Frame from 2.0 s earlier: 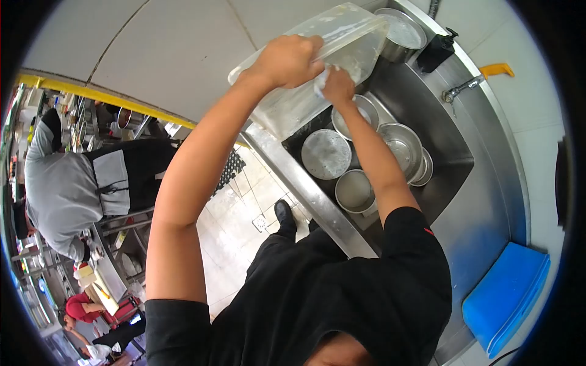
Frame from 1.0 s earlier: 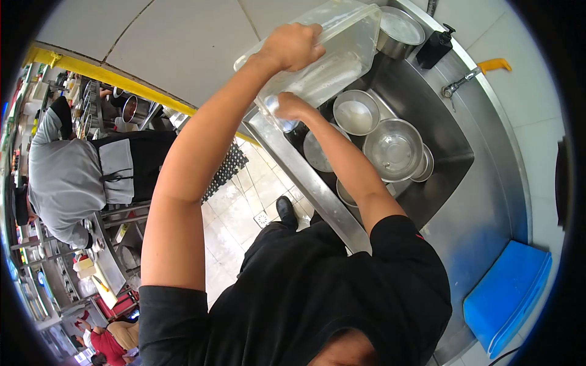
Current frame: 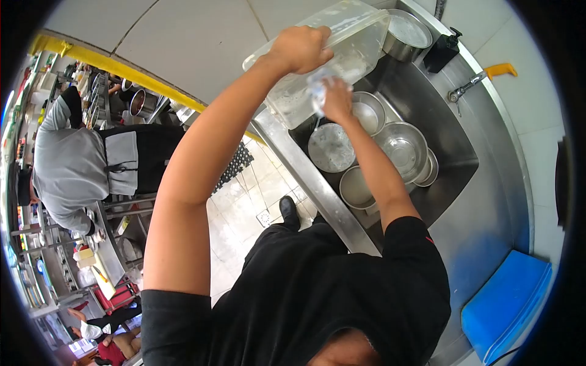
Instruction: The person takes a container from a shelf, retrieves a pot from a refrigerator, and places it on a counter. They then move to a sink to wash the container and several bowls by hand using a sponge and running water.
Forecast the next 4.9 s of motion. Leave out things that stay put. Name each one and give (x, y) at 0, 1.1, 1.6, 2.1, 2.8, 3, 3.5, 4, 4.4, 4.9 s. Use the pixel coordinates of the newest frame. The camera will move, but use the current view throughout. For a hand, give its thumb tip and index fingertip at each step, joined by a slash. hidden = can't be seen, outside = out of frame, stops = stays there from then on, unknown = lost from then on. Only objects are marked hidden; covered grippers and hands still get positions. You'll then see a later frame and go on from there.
clear plastic container: (318, 64) (317, 63) (317, 59) (318, 56) (320, 63) (321, 62) (324, 55) (321, 60) (318, 60) (300, 53)
soapy blue-white sponge cloth: (319, 91) (288, 124) (286, 116) (294, 102) (301, 120) (341, 90) (303, 103) (350, 64) (346, 70) (299, 99)
left hand: (328, 52)/(318, 41) (330, 49)/(318, 42) (330, 48)/(319, 38) (332, 46)/(321, 36) (333, 47)/(320, 38) (334, 50)/(322, 40) (332, 49)/(321, 40) (284, 69)/(270, 63) (291, 122)/(282, 115) (261, 48)/(243, 51)
right hand: (315, 99)/(318, 87) (281, 126)/(286, 109) (285, 124)/(289, 103) (284, 106)/(293, 82) (305, 127)/(298, 113) (343, 100)/(337, 87) (309, 107)/(303, 92) (348, 70)/(348, 55) (348, 73)/(348, 60) (297, 105)/(294, 92)

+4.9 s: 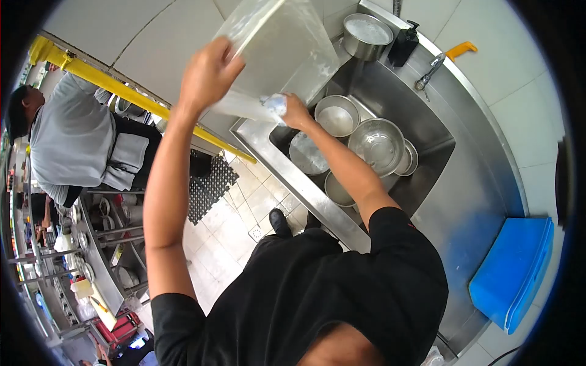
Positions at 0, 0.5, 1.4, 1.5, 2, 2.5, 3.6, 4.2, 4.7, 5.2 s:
clear plastic container: (273, 59) (282, 57) (282, 56) (281, 56) (282, 60) (282, 57) (288, 53) stops
soapy blue-white sponge cloth: (276, 106) (299, 89) (300, 93) (303, 84) (286, 121) (277, 113) (254, 79) (280, 126) (323, 86) (309, 103)
left hand: (240, 58)/(225, 62) (270, 40)/(264, 35) (274, 31)/(268, 27) (276, 32)/(270, 27) (279, 27)/(268, 25) (277, 22)/(267, 20) (278, 24)/(268, 22) (281, 23)/(270, 22) stops
right hand: (274, 112)/(271, 101) (299, 100)/(295, 83) (293, 104)/(295, 87) (297, 94)/(300, 78) (288, 135)/(280, 119) (273, 123)/(274, 104) (241, 84)/(253, 65) (281, 127)/(278, 117) (323, 91)/(319, 87) (311, 107)/(307, 102)

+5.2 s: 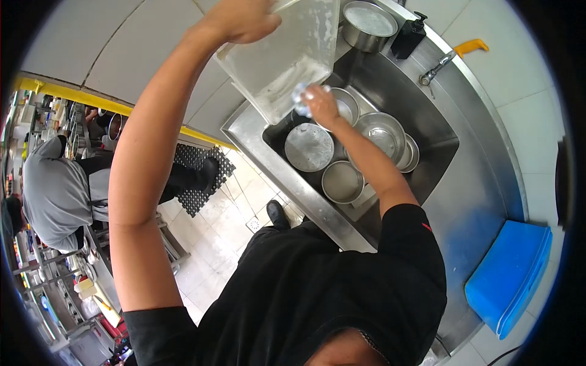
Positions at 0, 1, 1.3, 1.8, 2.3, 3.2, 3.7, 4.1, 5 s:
clear plastic container: (277, 53) (283, 58) (282, 65) (279, 63) (278, 75) (273, 61) stops
soapy blue-white sponge cloth: (305, 99) (302, 124) (311, 114) (355, 79) (330, 51) (296, 16) (288, 17) (335, 10) (328, 37)
left hand: (273, 15)/(259, 14) (254, 29)/(242, 28) (233, 55)/(219, 53) (225, 45)/(212, 41) (255, 40)/(253, 36) (250, 38)/(245, 34) (249, 36)/(242, 32) stops
right hand: (307, 103)/(302, 98) (302, 113)/(303, 108) (301, 110)/(310, 106) (344, 77)/(361, 73) (318, 67)/(343, 41) (304, 18)/(303, 15) (293, 23)/(293, 12) (321, 16)/(341, 2) (315, 39)/(335, 28)

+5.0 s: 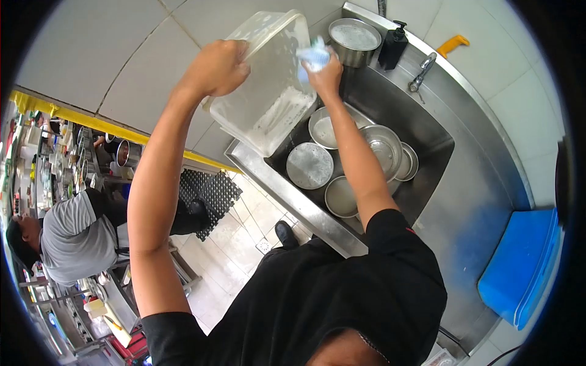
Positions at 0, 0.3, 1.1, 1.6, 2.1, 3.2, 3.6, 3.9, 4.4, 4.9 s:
clear plastic container: (263, 84) (260, 85) (262, 91) (264, 83) (261, 77) (269, 73) (269, 70) (272, 67) (274, 72) (269, 76)
soapy blue-white sponge cloth: (313, 59) (316, 98) (285, 143) (275, 73) (271, 99) (240, 98) (252, 53) (266, 68) (281, 91) (282, 106)
left hand: (242, 65)/(235, 61) (242, 66)/(232, 61) (244, 64)/(235, 61) (247, 64)/(236, 61) (243, 60)/(230, 59) (243, 58)/(231, 58) (243, 56)/(231, 57) (248, 54)/(235, 54) (251, 58)/(238, 58) (251, 58)/(238, 57)
right hand: (302, 62)/(319, 50) (308, 96)/(323, 89) (280, 136)/(292, 136) (264, 70)/(268, 62) (259, 103)/(274, 89) (233, 112)/(238, 93) (228, 63)/(251, 36) (259, 71)/(281, 56) (278, 85)/(286, 86) (282, 100)/(284, 97)

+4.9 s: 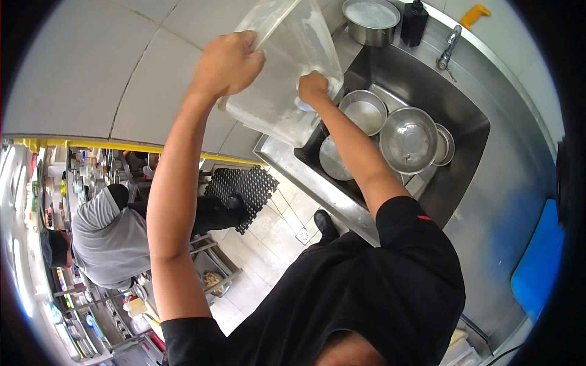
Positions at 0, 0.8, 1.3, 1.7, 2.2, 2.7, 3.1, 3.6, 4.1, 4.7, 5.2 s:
clear plastic container: (282, 71) (279, 72) (276, 72) (282, 69) (279, 70) (281, 69) (276, 67) (298, 68) (390, 118) (422, 129) (416, 128)
soapy blue-white sponge cloth: (307, 96) (297, 132) (251, 111) (241, 108) (273, 52) (284, 32) (291, 53) (368, 54) (443, 78) (494, 153) (474, 210)
left hand: (258, 55)/(244, 55) (259, 56)/(248, 56) (251, 57)/(240, 59) (262, 44)/(237, 57) (262, 32)/(245, 56) (261, 33)/(247, 56) (260, 30)/(248, 50) (268, 32)/(256, 43) (387, 72)/(357, 69) (445, 79)/(429, 83) (430, 92)/(429, 84)
right hand: (306, 90)/(308, 86) (288, 129)/(288, 120) (241, 101)/(234, 98) (221, 79)/(214, 76) (278, 31)/(266, 30) (278, 24)/(281, 13) (279, 53)/(292, 36) (371, 48)/(382, 43) (449, 83)/(450, 83) (501, 146)/(502, 141) (478, 204)/(484, 194)

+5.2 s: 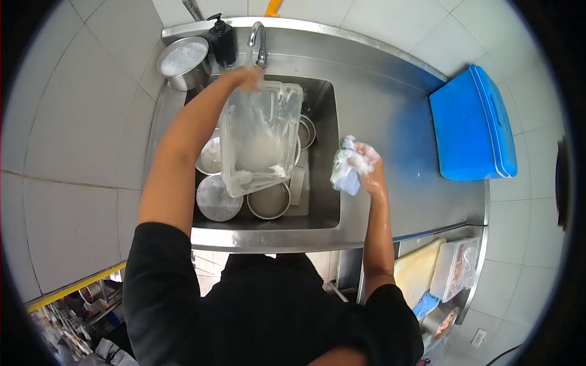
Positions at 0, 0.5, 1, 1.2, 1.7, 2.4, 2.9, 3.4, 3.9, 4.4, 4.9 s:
clear plastic container: (261, 135) (284, 155) (292, 157) (287, 157) (267, 138) (263, 145) (256, 146) stops
soapy blue-white sponge cloth: (350, 166) (375, 120) (318, 143) (307, 154) (280, 132) (271, 157) (261, 148) (264, 140) (260, 139) (269, 154) (265, 139)
left hand: (257, 97)/(254, 91) (280, 106)/(287, 106) (278, 128)/(287, 124) (270, 138)/(279, 129) (250, 131)/(262, 130) (245, 130)/(248, 134) (238, 129)/(238, 135) (245, 133)/(242, 140) (240, 131)/(240, 137) (241, 129)/(241, 139) (243, 138)/(236, 140)
right hand: (350, 158)/(350, 147) (377, 115)/(381, 101) (313, 143)/(319, 125) (298, 157)/(305, 137) (278, 132)/(281, 114) (269, 160)/(267, 146) (260, 160)/(258, 132) (260, 144)/(261, 123) (260, 147)/(253, 133) (268, 155)/(260, 148) (262, 138)/(255, 127)

